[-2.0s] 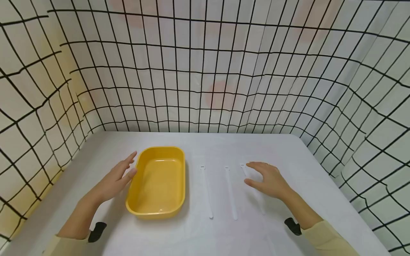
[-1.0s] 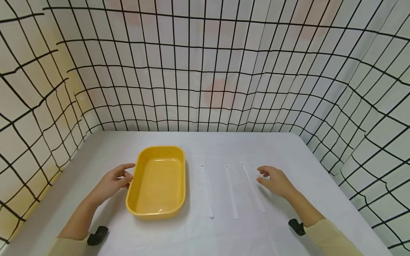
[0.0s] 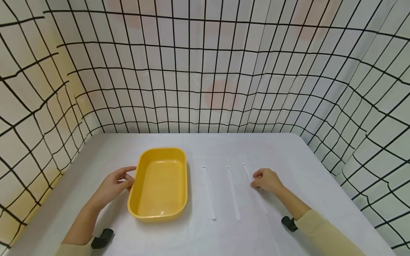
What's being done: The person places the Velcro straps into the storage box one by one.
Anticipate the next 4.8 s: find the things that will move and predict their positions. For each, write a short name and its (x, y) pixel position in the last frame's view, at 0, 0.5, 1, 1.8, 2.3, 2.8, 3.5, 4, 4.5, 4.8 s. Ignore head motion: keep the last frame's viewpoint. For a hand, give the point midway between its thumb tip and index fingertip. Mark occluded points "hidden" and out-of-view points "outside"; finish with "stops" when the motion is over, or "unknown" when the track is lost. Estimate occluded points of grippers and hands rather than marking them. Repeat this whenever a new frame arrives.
white Velcro strap: (255, 188) (255, 188) (254, 189) (254, 188) (249, 184) (243, 181) (232, 180) (224, 180) (219, 180) (215, 179)
right hand: (255, 181) (254, 182) (254, 182) (254, 180) (249, 175) (243, 173) (233, 172) (227, 173) (222, 173) (217, 172)

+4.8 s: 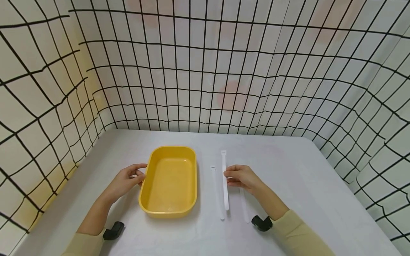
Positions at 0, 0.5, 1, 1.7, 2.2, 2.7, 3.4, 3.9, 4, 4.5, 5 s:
white Velcro strap: (225, 180) (215, 179) (208, 178) (196, 177) (190, 176) (184, 174) (175, 172) (167, 173) (166, 174) (162, 177) (160, 179)
right hand: (227, 173) (217, 172) (210, 170) (198, 169) (194, 168) (187, 165) (179, 162) (171, 165) (170, 166) (166, 169) (163, 172)

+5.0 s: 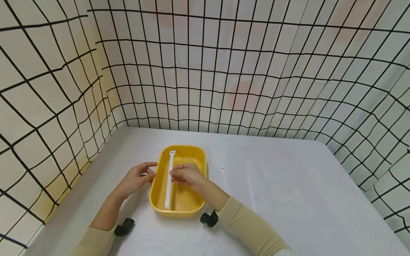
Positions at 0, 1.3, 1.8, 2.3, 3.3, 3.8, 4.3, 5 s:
right hand: (173, 171) (171, 177) (171, 179) (172, 181) (171, 174) (176, 167) (184, 167) (195, 169)

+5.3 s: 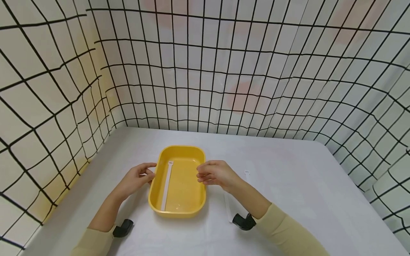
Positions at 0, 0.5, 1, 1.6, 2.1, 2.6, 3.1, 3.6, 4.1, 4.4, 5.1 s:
white Velcro strap: (249, 183) (249, 183) (249, 183) (249, 183) (249, 183) (249, 183) (249, 183) (249, 183) (252, 198) (253, 199) (258, 198)
right hand: (200, 170) (204, 172) (213, 172) (225, 177) (235, 180) (241, 180) (250, 181) (254, 185) (252, 188) (252, 190) (253, 192)

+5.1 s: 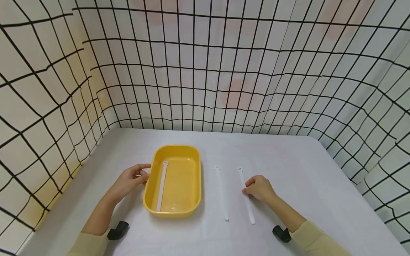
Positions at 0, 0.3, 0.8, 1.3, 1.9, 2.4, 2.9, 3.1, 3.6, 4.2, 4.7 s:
white Velcro strap: (246, 196) (247, 195) (243, 193) (241, 189) (235, 187) (230, 185) (225, 183) (224, 183) (221, 180) (214, 179) (207, 177)
right hand: (248, 189) (247, 190) (244, 186) (242, 182) (236, 179) (232, 177) (227, 176) (226, 175) (222, 173) (216, 171) (210, 170)

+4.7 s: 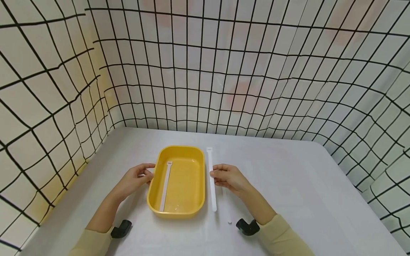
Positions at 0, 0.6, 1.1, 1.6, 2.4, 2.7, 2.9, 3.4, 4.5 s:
white Velcro strap: (212, 179) (208, 179) (203, 177) (200, 175) (186, 173) (182, 173) (181, 173) (177, 174) (173, 178)
right hand: (214, 172) (210, 172) (205, 170) (201, 168) (189, 165) (185, 165) unknown

